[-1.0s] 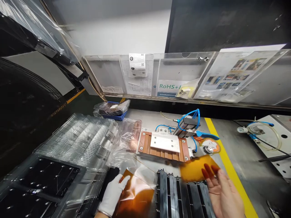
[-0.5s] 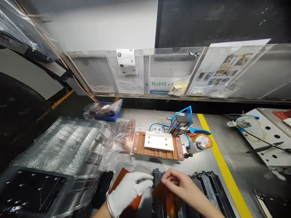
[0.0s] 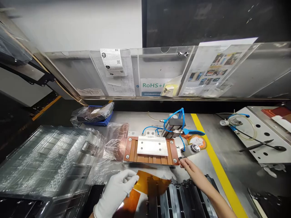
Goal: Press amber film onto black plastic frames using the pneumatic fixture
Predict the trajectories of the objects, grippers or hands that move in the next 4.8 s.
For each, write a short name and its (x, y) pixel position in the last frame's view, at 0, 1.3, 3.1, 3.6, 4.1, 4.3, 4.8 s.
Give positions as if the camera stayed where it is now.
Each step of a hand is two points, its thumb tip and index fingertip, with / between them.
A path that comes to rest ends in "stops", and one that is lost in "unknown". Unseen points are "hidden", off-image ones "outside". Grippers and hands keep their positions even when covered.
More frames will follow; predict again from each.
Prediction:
amber film piece: (151, 183) (153, 148) (152, 149) hidden hidden hidden hidden
black plastic frame: hidden hidden (151, 169) (153, 149) (153, 148) (153, 148) (153, 146)
left hand: (137, 176)/(137, 181) (139, 144)/(135, 148) (154, 174)/(149, 167) (150, 163)/(148, 158) (159, 156)/(159, 145) (159, 154)/(157, 141) unknown
right hand: (180, 159)/(179, 165) (165, 142)/(169, 149) unknown

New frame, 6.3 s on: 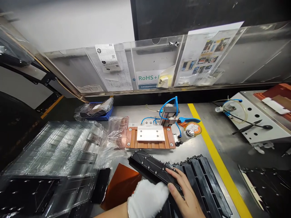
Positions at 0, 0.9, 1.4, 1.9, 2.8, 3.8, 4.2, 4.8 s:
black plastic frame: (155, 171) (156, 177) (152, 178) (145, 179) (150, 186) (155, 176) (151, 189) outside
left hand: (165, 189)/(169, 182) (137, 169)/(141, 169) (142, 175)/(145, 175) (164, 196)/(163, 185) (130, 181)/(134, 180) (127, 169)/(124, 155) (148, 186)/(151, 191) outside
right hand: (170, 183)/(166, 170) (171, 181)/(165, 174) (168, 183)/(162, 178) (161, 183)/(156, 178) (166, 190)/(159, 183) (179, 191)/(170, 178) (165, 210)/(169, 179) outside/(171, 203)

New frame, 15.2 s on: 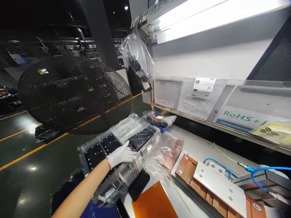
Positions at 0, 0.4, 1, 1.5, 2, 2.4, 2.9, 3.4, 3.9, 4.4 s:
amber film sheet stack: (154, 203) (155, 211) outside outside outside outside outside (165, 201) stops
amber film piece: hidden hidden hidden hidden outside outside outside outside (240, 199) (235, 181)

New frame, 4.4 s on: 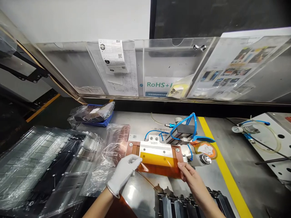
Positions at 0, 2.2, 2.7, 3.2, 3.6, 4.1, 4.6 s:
black plastic frame: hidden (155, 194) (157, 167) (157, 158) (157, 156) (156, 155) (158, 211)
left hand: (142, 158)/(141, 163) (153, 205)/(152, 194) (153, 178)/(153, 171) (162, 175)/(161, 167) (165, 172)/(160, 153) (140, 155)/(139, 154) (129, 209)/(129, 194)

